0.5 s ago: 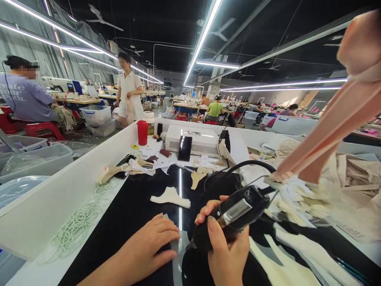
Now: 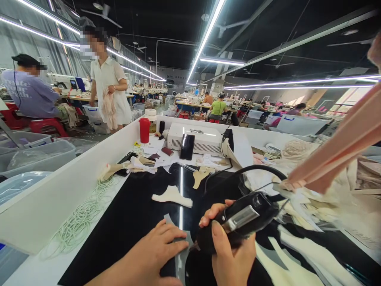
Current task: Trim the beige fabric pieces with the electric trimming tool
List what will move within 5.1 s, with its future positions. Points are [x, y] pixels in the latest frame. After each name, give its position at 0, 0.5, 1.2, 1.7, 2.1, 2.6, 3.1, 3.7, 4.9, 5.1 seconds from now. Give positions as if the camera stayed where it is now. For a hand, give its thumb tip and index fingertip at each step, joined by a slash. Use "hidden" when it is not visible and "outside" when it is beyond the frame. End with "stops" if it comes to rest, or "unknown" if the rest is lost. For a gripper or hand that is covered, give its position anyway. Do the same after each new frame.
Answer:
black electric trimming tool: [236, 222] [240, 230] [245, 248] [249, 249] [245, 249] [267, 243] [269, 245] [272, 244] [247, 238] [240, 236]
thin beige fabric piece: [182, 249] [183, 252] [182, 254] [183, 255] [183, 255] [191, 253] [191, 252] [191, 251] [190, 255] [189, 254]
left hand: outside/[192, 249] outside/[192, 248] outside/[194, 253] outside/[193, 251] outside/[193, 250] [173, 252]/[181, 257] [172, 254]/[182, 258] [175, 257]/[182, 260] [174, 264]/[182, 272] [175, 265]/[184, 270]
right hand: [215, 215]/[226, 207] [216, 223]/[226, 211] [222, 247]/[228, 226] [223, 246]/[230, 226] [219, 244]/[227, 227] [238, 234]/[248, 222] [242, 238]/[253, 224] [242, 235]/[255, 223] [224, 232]/[236, 219] [217, 230]/[229, 218]

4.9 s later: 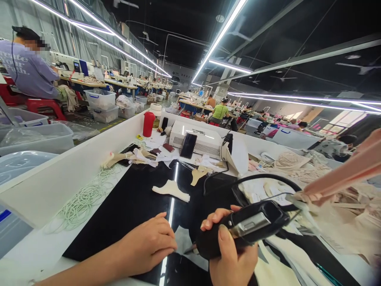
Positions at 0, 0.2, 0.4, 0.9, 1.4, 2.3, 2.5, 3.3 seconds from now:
black electric trimming tool: [242, 229] [236, 227] [236, 229] [240, 232] [241, 236] [260, 228] [255, 232] [265, 236]
thin beige fabric piece: [184, 242] [183, 242] [183, 243] [183, 244] [182, 245] [184, 254] stops
left hand: [169, 249]/[176, 256] [170, 250]/[177, 255] [171, 251]/[176, 257] [170, 281]/[181, 261] [170, 284]/[182, 261] [176, 285]/[190, 262] outside/[193, 262] outside/[194, 261]
right hand: [221, 222]/[233, 213] [215, 221]/[226, 211] [215, 221]/[225, 212] [218, 228]/[227, 216] [218, 226]/[227, 218] [238, 218]/[250, 212] [233, 223]/[245, 214] [241, 225]/[254, 219]

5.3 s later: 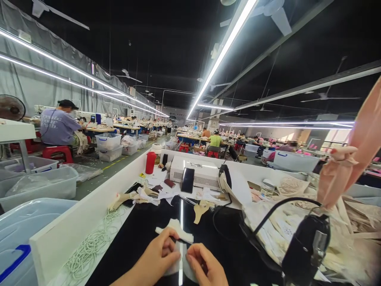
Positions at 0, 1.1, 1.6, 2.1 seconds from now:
thin beige fabric piece: [180, 259] [174, 228] [182, 232] [173, 227]
left hand: [178, 256]/[177, 243] [169, 225]/[171, 221] [180, 240]/[185, 237] outside
right hand: [188, 250]/[187, 258] [183, 229]/[176, 224] unknown

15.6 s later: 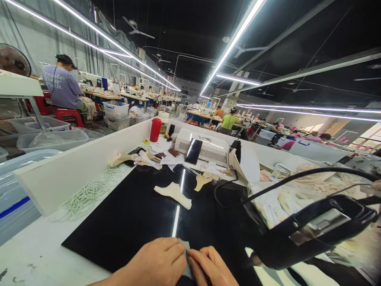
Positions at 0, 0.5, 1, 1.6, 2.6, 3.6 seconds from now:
black electric trimming tool: [310, 233] [310, 233] [316, 225] [235, 205] [230, 203] [220, 200]
left hand: [179, 258]/[185, 259] [186, 263]/[185, 262] [187, 264]/[181, 269] [188, 263]/[182, 264] [187, 261]/[183, 264] [183, 259]/[185, 262]

